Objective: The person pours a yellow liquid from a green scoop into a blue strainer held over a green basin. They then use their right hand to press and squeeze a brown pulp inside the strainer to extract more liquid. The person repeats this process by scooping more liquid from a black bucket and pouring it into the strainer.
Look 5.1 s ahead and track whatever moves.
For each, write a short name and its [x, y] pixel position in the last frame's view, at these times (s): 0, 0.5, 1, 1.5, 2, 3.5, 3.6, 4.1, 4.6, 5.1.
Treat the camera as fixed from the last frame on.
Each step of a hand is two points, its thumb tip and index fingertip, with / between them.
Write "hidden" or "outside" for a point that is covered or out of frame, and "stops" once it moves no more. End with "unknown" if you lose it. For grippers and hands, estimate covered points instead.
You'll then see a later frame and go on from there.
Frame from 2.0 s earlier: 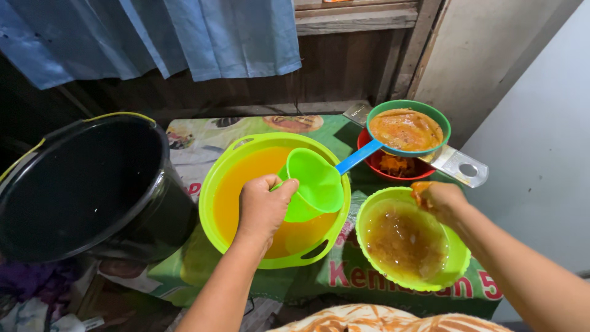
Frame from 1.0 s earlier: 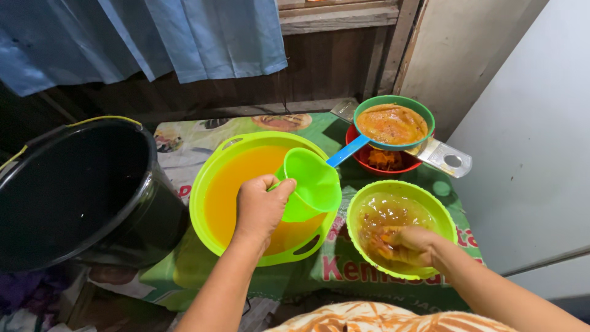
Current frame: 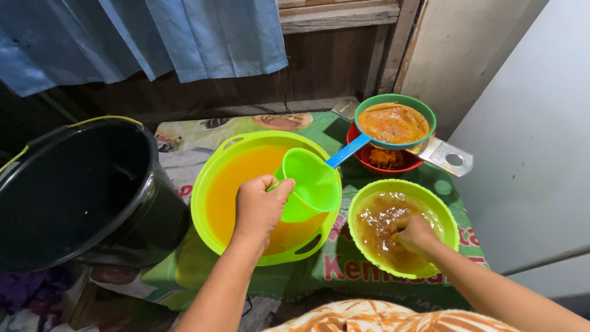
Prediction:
clump of brown pulp: [396, 231] [396, 227] [395, 231] [395, 226] [393, 234] [383, 235] [385, 235] [390, 232] [396, 222] [395, 225]
right hand: [395, 238]/[388, 233] [393, 223]/[384, 218] [400, 234]/[388, 225] [393, 219]/[387, 217] [402, 237]/[387, 227] [380, 249]/[377, 223] [384, 255]/[377, 234] [384, 246]/[385, 244] [393, 219]/[394, 223] [389, 216]/[380, 210]

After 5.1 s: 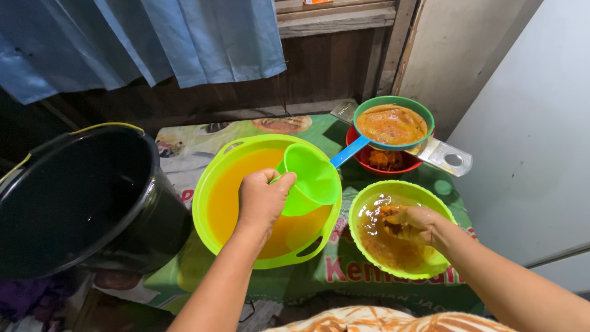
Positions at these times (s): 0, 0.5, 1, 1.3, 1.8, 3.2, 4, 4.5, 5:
clump of brown pulp: [394, 223] [394, 220] [395, 217] [395, 220] [405, 165] [393, 236] [387, 234] [383, 233] [389, 223]
right hand: [388, 215]/[379, 209] [395, 234]/[391, 227] [393, 211]/[381, 202] [392, 226]/[390, 222] [407, 149]/[402, 154] [397, 198]/[387, 193] [378, 253]/[375, 243] [385, 221]/[377, 220] [391, 205]/[379, 212]

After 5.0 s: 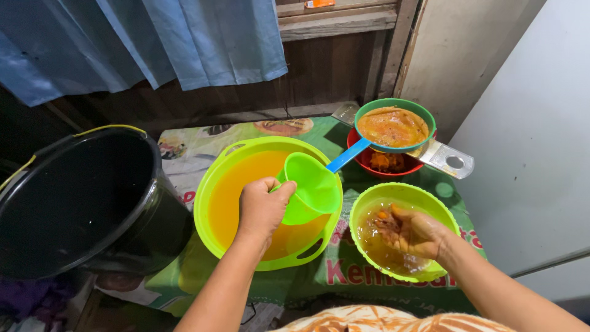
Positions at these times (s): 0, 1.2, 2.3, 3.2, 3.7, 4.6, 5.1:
right hand: [393, 207]/[381, 215] [379, 252]/[381, 227] [394, 221]/[382, 217] [392, 221]/[389, 212] [403, 232]/[393, 211] [380, 217]/[377, 206] [389, 260]/[381, 255]

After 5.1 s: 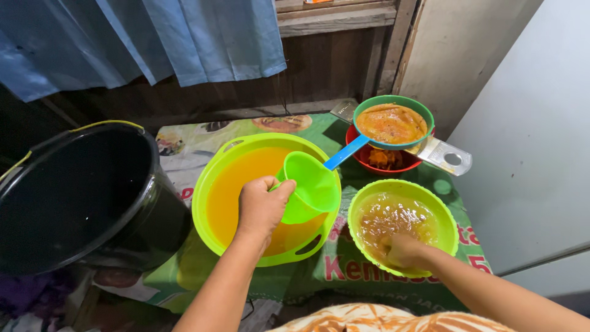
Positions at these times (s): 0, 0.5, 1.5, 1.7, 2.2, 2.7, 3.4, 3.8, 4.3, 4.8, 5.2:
green plastic scoop: [309, 187] [308, 186] [308, 185] [307, 186] [305, 186] [305, 186] [302, 186] [300, 188] [301, 187] [299, 183] [293, 179]
clump of brown pulp: hidden [384, 231] [394, 234] [400, 234] [394, 232] [396, 234] [399, 231] [404, 231] [399, 224] [394, 218] [407, 178]
left hand: [292, 183]/[285, 200] [291, 183]/[284, 199] [290, 181]/[285, 198] [289, 182]/[283, 199] [287, 182]/[282, 198] [286, 182]/[281, 199] [284, 182]/[279, 199] [282, 185]/[277, 202] [284, 183]/[278, 200] [281, 181]/[277, 197] [274, 177]/[269, 195]
right hand: [389, 257]/[382, 252] [392, 222]/[379, 220] [390, 222]/[386, 225] [395, 220]/[392, 222] [387, 225]/[379, 216] [393, 230]/[388, 227] [393, 230]/[397, 229] [405, 230]/[405, 225] [391, 225]/[392, 223] [390, 216]/[392, 221] [395, 166]/[395, 169]

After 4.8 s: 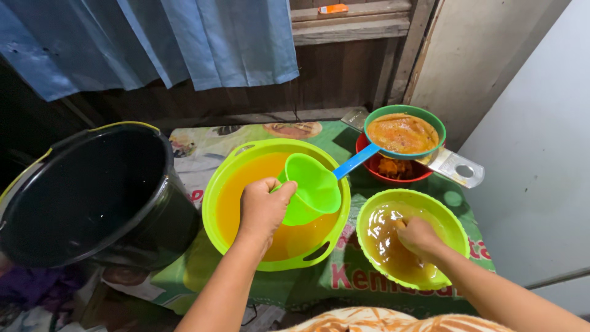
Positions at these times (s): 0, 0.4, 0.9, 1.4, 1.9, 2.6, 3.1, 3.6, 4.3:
green plastic scoop: [311, 188] [304, 184] [299, 186] [299, 188] [295, 189] [283, 192] [259, 196] [228, 199] [215, 198]
clump of brown pulp: [403, 227] [417, 187] hidden hidden hidden hidden hidden hidden hidden
left hand: [293, 185]/[288, 201] [286, 181]/[281, 198] [283, 184]/[276, 199] [282, 184]/[277, 200] [277, 188]/[271, 205] [266, 191]/[262, 210] [241, 197]/[241, 214] [213, 202]/[214, 218] [235, 230]/[225, 233]
right hand: [398, 225]/[400, 230] [405, 175]/[405, 178] [399, 214]/[393, 209] [386, 260]/[392, 248] [399, 243]/[395, 249] [410, 231]/[409, 231] [405, 235]/[407, 238] [297, 212]/[294, 201] [282, 200]/[280, 192]

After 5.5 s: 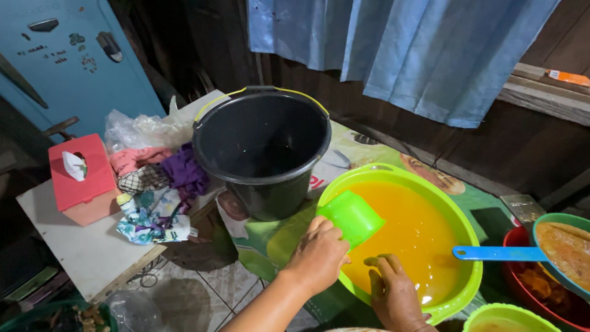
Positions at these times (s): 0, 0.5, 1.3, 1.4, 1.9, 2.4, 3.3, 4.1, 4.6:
green plastic scoop: [351, 219] [354, 223] [358, 222] [360, 221] [362, 221] [362, 222] [364, 235] [376, 206] [383, 212]
left hand: [349, 261]/[342, 257] [352, 265]/[344, 260] [357, 263]/[348, 258] [358, 263]/[349, 258] [360, 263]/[351, 258] [361, 263]/[351, 258] [362, 233]/[349, 243] [373, 247]/[368, 242] [376, 222]/[356, 231]
right hand: [373, 274]/[368, 264] [374, 275]/[370, 265] [372, 275]/[368, 264] [371, 276]/[367, 265] [373, 277]/[369, 266] [374, 276]/[371, 267] [457, 255]/[460, 248] outside/[502, 329] outside

